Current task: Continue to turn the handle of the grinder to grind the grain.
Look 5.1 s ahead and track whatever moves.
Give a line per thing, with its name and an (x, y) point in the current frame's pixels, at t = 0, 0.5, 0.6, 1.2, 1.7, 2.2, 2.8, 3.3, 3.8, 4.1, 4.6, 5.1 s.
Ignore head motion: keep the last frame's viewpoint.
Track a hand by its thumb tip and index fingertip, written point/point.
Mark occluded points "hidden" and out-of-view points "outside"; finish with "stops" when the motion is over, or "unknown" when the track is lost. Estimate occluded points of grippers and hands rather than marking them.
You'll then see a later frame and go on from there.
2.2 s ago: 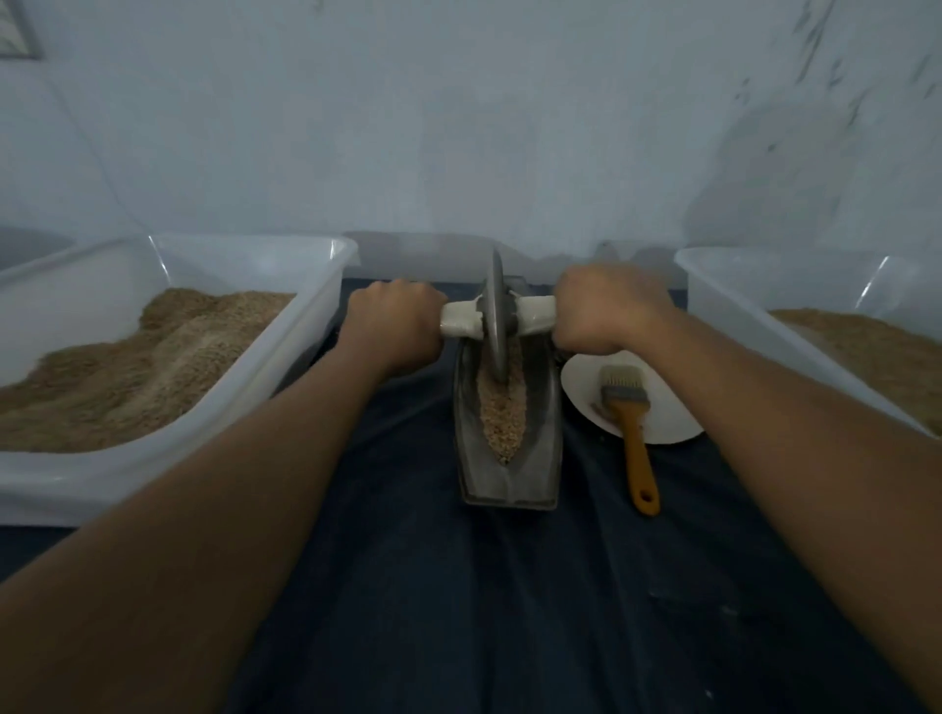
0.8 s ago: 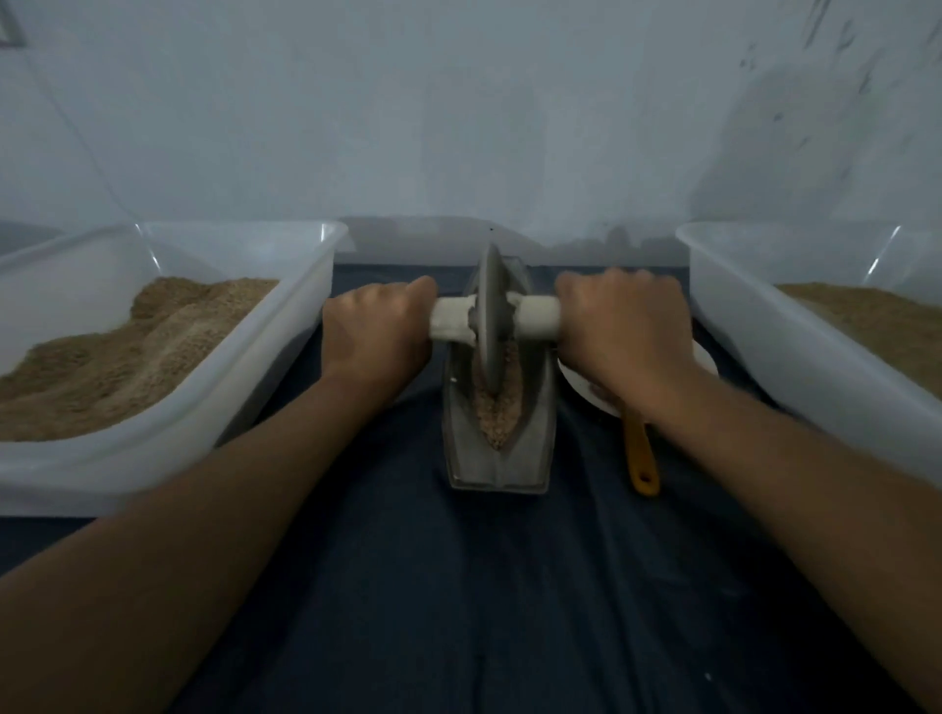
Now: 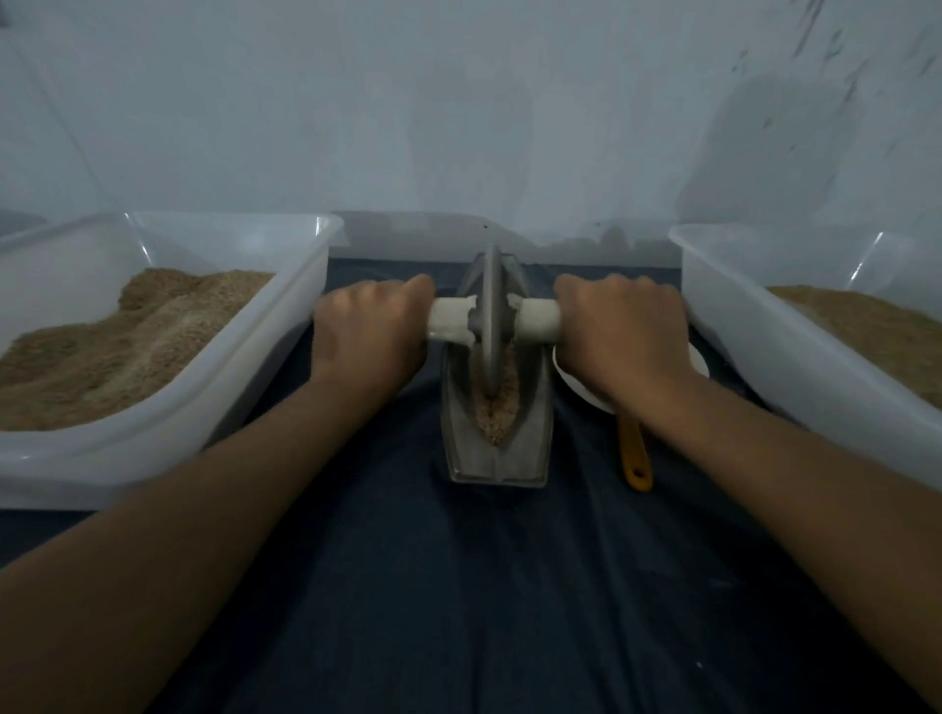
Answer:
metal grinding wheel with white handles: (492, 319) (490, 323) (496, 335) (497, 306) (505, 311) (494, 334) (503, 292) (502, 317) (496, 314) (494, 328) (493, 281) (500, 332)
left hand: (400, 322)/(403, 320) (405, 325)/(412, 320) (388, 326)/(403, 329) (413, 309)/(416, 306) (407, 315)/(417, 311) (385, 343)/(397, 337) (425, 301)/(429, 286) (406, 313)/(416, 304) (405, 324)/(414, 312) (401, 337)/(405, 326) (425, 309)/(431, 296) (402, 333)/(413, 325)
right hand: (583, 325)/(586, 319) (603, 335)/(592, 322) (622, 352)/(603, 341) (575, 312)/(577, 295) (578, 327)/(576, 318) (601, 326)/(587, 324) (554, 321)/(563, 308) (585, 330)/(588, 325) (574, 325)/(575, 314) (591, 336)/(590, 329) (584, 317)/(581, 315) (587, 350)/(596, 338)

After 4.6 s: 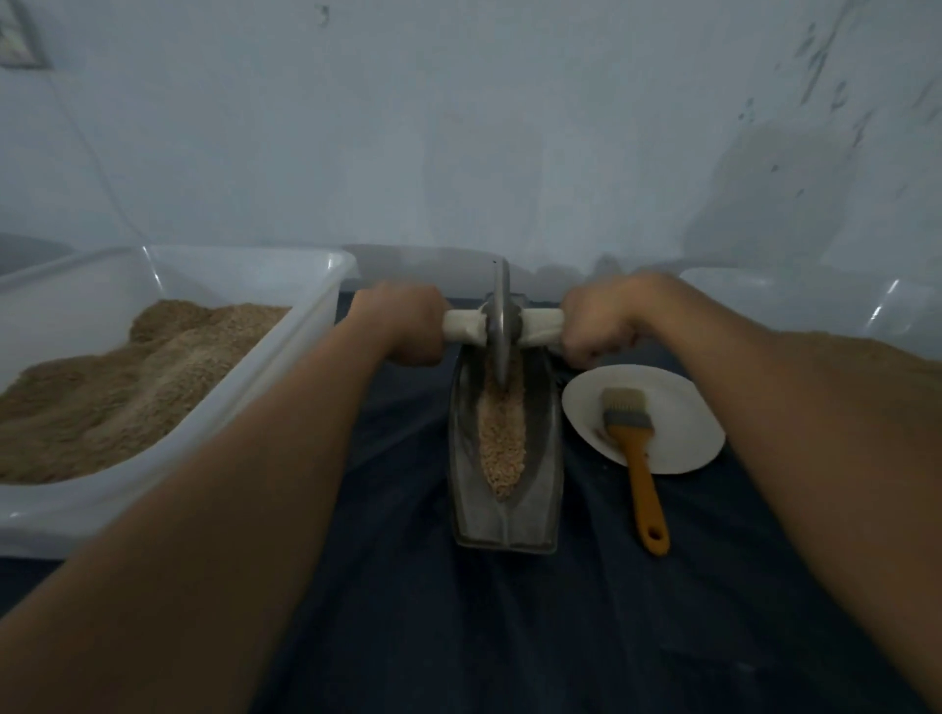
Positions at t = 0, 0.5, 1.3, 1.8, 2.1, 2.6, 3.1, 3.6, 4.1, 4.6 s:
metal grinding wheel with white handles: (500, 324) (507, 378) (511, 384) (514, 331) (505, 370) (509, 334) (496, 383) (512, 337) (499, 380) (514, 331)
left hand: (432, 350)/(438, 337) (408, 376)/(420, 369) (401, 398)/(414, 377) (440, 331)/(442, 315) (414, 374)/(424, 359) (443, 340)/(447, 323) (399, 393)/(419, 369) (440, 336)/(448, 323) (394, 377)/(407, 375) (449, 329)/(449, 314)
right hand: (593, 363)/(589, 360) (596, 398)/(605, 388) (583, 401)/(597, 386) (567, 373)/(577, 366) (593, 389)/(598, 377) (569, 370)/(579, 359) (612, 391)/(604, 383) (561, 373)/(573, 358) (598, 381)/(597, 375) (566, 370)/(576, 361)

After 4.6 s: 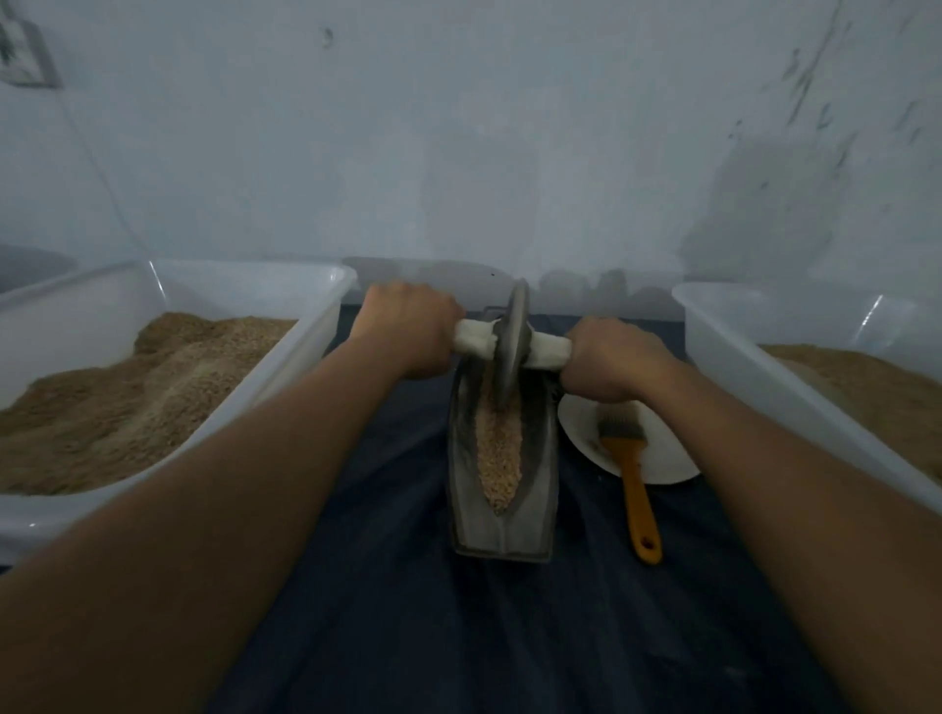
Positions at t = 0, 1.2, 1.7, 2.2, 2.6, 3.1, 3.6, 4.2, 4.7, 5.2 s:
metal grinding wheel with white handles: (512, 343) (513, 342) (507, 382) (506, 333) (501, 354) (506, 369) (511, 337) (507, 370) (509, 337) (498, 372)
left hand: (449, 341)/(449, 327) (444, 341)/(442, 329) (401, 372)/(420, 372) (447, 344)/(444, 329) (431, 359)/(425, 363) (418, 367)/(421, 367) (447, 340)/(442, 328) (406, 359)/(418, 357) (431, 339)/(446, 322) (404, 373)/(419, 366)
right hand: (562, 381)/(573, 372) (565, 383)/(575, 373) (591, 397)/(598, 389) (586, 381)/(587, 375) (563, 377)/(574, 371) (563, 389)/(585, 377) (574, 382)/(581, 373) (568, 386)/(585, 375) (562, 377)/(576, 370) (573, 382)/(585, 374)

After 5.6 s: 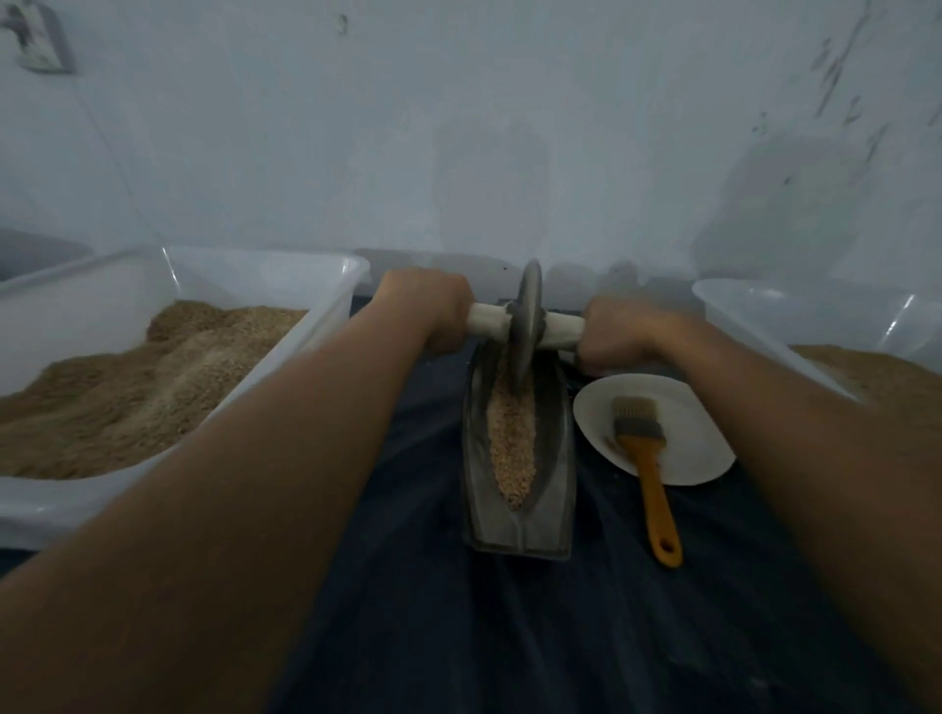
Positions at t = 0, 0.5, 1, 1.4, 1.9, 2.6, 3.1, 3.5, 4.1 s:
metal grinding wheel with white handles: (525, 324) (511, 373) (517, 328) (515, 368) (519, 357) (522, 374) (520, 380) (508, 335) (515, 366)
left hand: (449, 342)/(455, 325) (414, 380)/(427, 371) (448, 336)/(452, 326) (426, 380)/(435, 367) (444, 367)/(452, 337) (433, 383)/(447, 356) (429, 400)/(447, 367) (443, 341)/(445, 329) (439, 364)/(453, 346)
right hand: (581, 364)/(590, 354) (599, 387)/(610, 379) (567, 357)/(587, 348) (588, 400)/(587, 372) (584, 383)/(591, 359) (594, 396)/(597, 377) (609, 406)/(607, 385) (571, 346)/(582, 337) (590, 386)/(598, 370)

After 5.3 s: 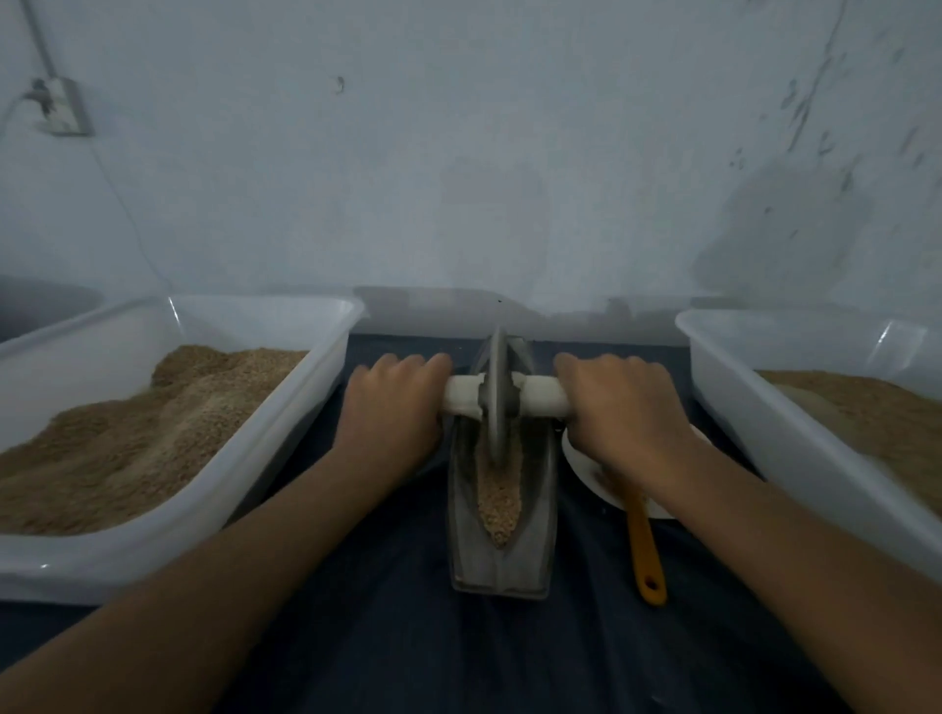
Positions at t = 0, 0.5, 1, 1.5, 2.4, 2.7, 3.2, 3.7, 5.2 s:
metal grinding wheel with white handles: (499, 395) (506, 369) (500, 419) (500, 374) (508, 389) (497, 413) (511, 379) (504, 382) (507, 408)
left hand: (438, 404)/(435, 388) (446, 379)/(443, 364) (404, 444)/(411, 424) (435, 382)/(438, 370) (428, 389)/(441, 376) (413, 433)/(427, 403) (439, 371)/(446, 363) (421, 396)/(430, 379) (416, 428)/(426, 398)
right hand: (573, 411)/(573, 387) (559, 392)/(562, 375) (586, 436)/(582, 415) (560, 396)/(563, 382) (568, 416)/(573, 396) (587, 436)/(586, 411) (563, 409)/(569, 391) (561, 406)/(565, 390) (581, 428)/(589, 408)

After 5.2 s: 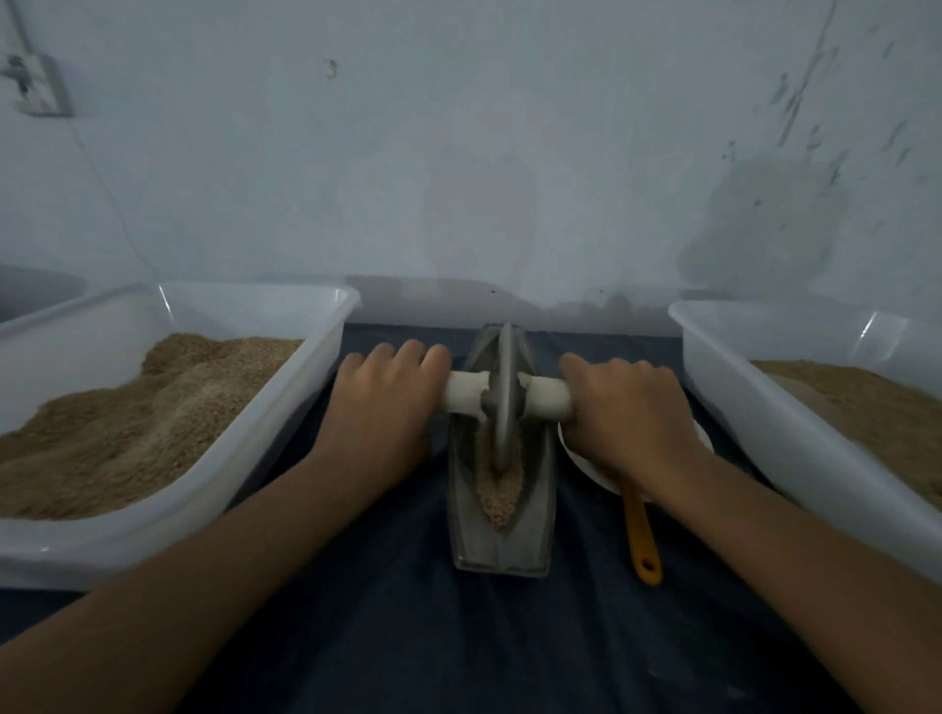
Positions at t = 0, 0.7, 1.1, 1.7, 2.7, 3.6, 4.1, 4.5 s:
metal grinding wheel with white handles: (505, 396) (498, 406) (510, 352) (502, 381) (490, 357) (495, 368) (502, 365) (508, 367)
left hand: (414, 415)/(425, 386) (403, 430)/(418, 392) (454, 359)/(447, 345) (441, 378)/(445, 376) (441, 341)/(435, 357) (449, 351)/(444, 368) (459, 331)/(446, 352) (472, 334)/(440, 371)
right hand: (578, 416)/(586, 396) (596, 416)/(588, 402) (558, 376)/(555, 351) (575, 392)/(573, 376) (539, 315)/(555, 352) (552, 331)/(563, 361) (557, 347)/(566, 350) (555, 340)/(574, 377)

